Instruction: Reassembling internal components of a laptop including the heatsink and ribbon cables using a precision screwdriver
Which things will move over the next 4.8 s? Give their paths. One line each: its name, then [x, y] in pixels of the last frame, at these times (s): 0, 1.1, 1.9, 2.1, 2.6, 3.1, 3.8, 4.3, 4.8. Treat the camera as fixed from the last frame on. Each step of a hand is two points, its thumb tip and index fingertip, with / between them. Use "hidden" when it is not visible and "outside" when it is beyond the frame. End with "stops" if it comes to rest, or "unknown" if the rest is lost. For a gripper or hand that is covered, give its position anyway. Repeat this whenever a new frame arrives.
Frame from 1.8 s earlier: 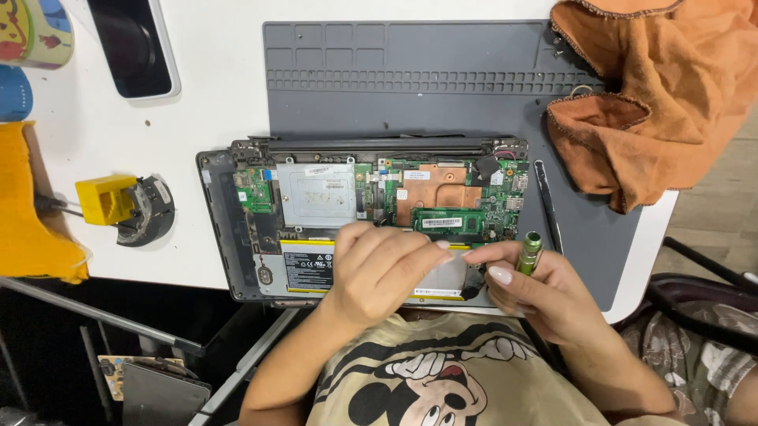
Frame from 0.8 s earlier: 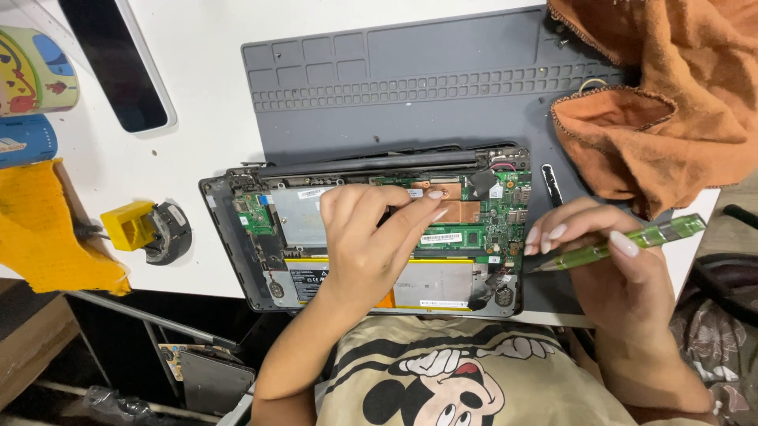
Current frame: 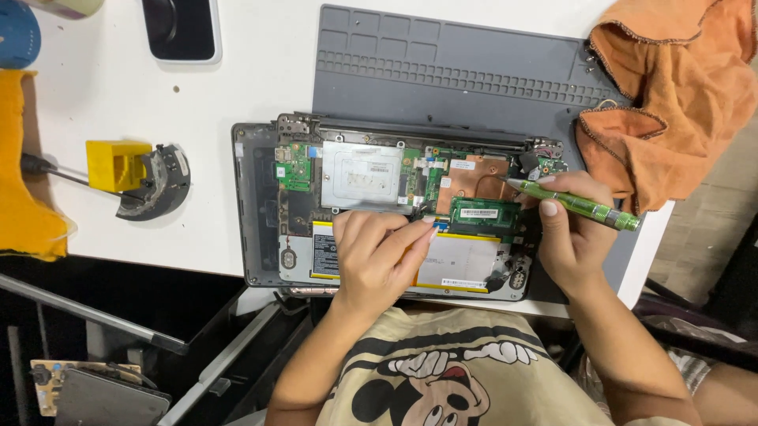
green precision screwdriver: [568, 202] [611, 206] [608, 200] [606, 201] [606, 221] [599, 229] [607, 229] [607, 227] [619, 251]
left hand: [427, 223]/[429, 228] [422, 225]/[422, 229] [422, 223]/[421, 229] [422, 222]/[421, 228] [422, 222]/[421, 228] [461, 227]/[459, 231] [485, 217]/[497, 212] [489, 211]/[506, 213] [529, 243]/[516, 224]
right hand: [552, 199]/[552, 186] [609, 199]/[598, 200] [613, 193]/[595, 194] [610, 195]/[595, 196] [593, 216]/[595, 211] [587, 224]/[594, 214] [596, 224]/[599, 214] [594, 219]/[594, 209] [608, 243]/[598, 235]

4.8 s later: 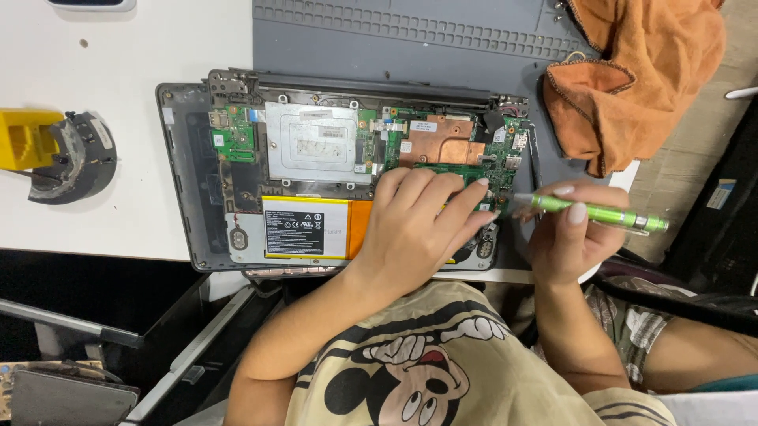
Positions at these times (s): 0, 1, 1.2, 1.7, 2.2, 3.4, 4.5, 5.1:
green precision screwdriver: [587, 213] [560, 250] [555, 263] [556, 259] [623, 218] [673, 267] [607, 220] [577, 173]
left hand: [495, 208]/[481, 188] [475, 258]/[469, 262] [470, 259]/[459, 267] [464, 253]/[447, 274] outside [397, 48]/[388, 50] [283, 78]/[250, 67] [291, 106]/[247, 88]
right hand: [577, 205]/[566, 197] [497, 269]/[533, 273] [491, 275]/[518, 285] [486, 275]/[521, 279] [563, 204]/[579, 214] [622, 253]/[629, 252] [613, 233]/[580, 184] [590, 201]/[562, 171]

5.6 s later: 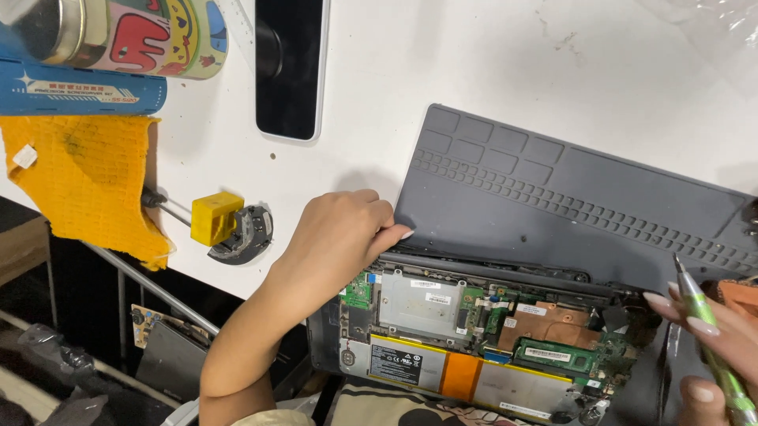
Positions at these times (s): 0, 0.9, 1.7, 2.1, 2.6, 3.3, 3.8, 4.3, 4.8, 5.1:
green precision screwdriver: [708, 337] [674, 349] outside outside outside outside outside outside outside outside
left hand: [410, 231]/[373, 241] [441, 245]/[430, 245] [317, 363]/[307, 373] [313, 365]/[310, 366] [333, 334]/[334, 328] [338, 303]/[329, 298] outside outside outside outside
right hand: [705, 382]/[689, 318] [657, 376]/[645, 309] outside/[749, 413] outside/[700, 424] outside outside outside outside outside outside

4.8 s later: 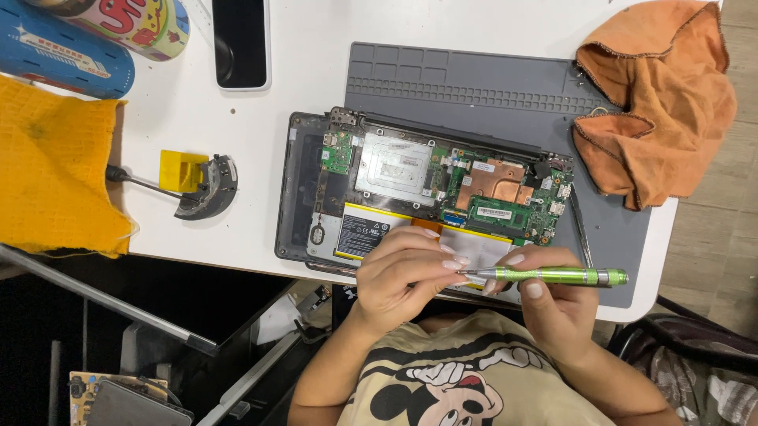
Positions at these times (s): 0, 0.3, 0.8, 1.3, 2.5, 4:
green precision screwdriver: [550, 276] [570, 262] [584, 187] [574, 177] [554, 170] [570, 183]
tiny metal screw: [461, 272] [487, 252] hidden hidden hidden hidden
left hand: [466, 275]/[454, 263] [474, 271]/[459, 251] [518, 241]/[509, 203] [520, 242]/[509, 200] [538, 190]/[518, 157] [564, 174]/[587, 155]
right hand: [530, 284]/[517, 268] [554, 269]/[543, 251] [559, 182]/[555, 170] [549, 174]/[548, 162] [531, 167]/[557, 181] [523, 171]/[531, 168]

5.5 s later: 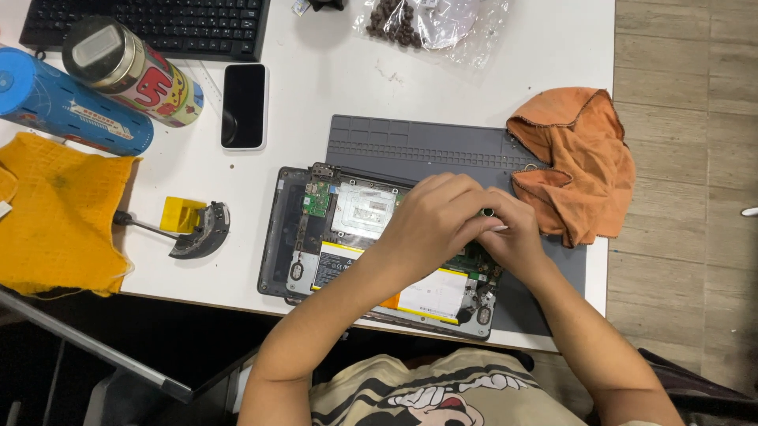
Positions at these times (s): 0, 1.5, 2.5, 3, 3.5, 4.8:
green precision screwdriver: [487, 213] [485, 213] [555, 196] [617, 109] outside [550, 138]
orange cloth: [573, 163] [573, 163] [571, 145] [582, 103] [593, 61] [579, 67]
left hand: [496, 217]/[499, 202] [420, 283]/[424, 278] [411, 279]/[412, 278] [416, 276]/[418, 275] stops
right hand: [464, 214]/[467, 212] [458, 216]/[460, 211] [545, 209]/[552, 186] unknown

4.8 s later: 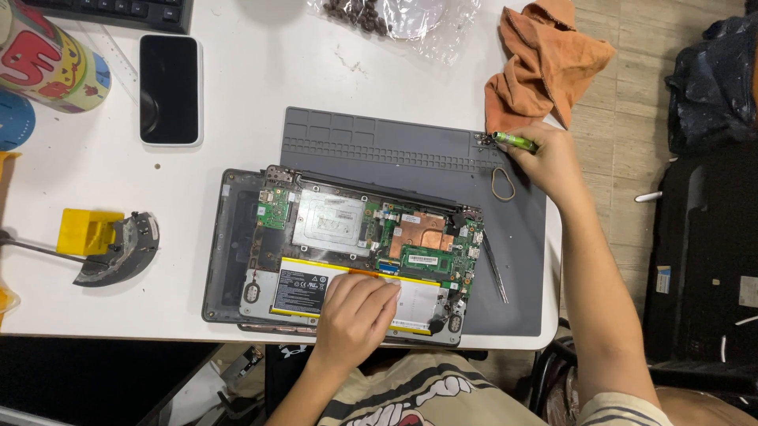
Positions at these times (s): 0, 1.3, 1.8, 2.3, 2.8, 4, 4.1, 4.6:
green precision screwdriver: [514, 141] [538, 199] [523, 153] [521, 149] [553, 122] [555, 122] [558, 129] [508, 222]
left hand: [394, 292]/[398, 288] [422, 294]/[423, 294] [391, 280]/[397, 276] [394, 272]/[395, 267] [397, 278]/[396, 266] [395, 273]/[395, 264] [392, 268]/[395, 262] [394, 271]/[397, 272]
right hand: [504, 146]/[503, 138] [499, 212]/[496, 214] [509, 155]/[512, 158] [505, 151]/[502, 143] [528, 122]/[524, 103] [550, 109]/[531, 132] [553, 116]/[533, 138] [497, 220]/[494, 218]

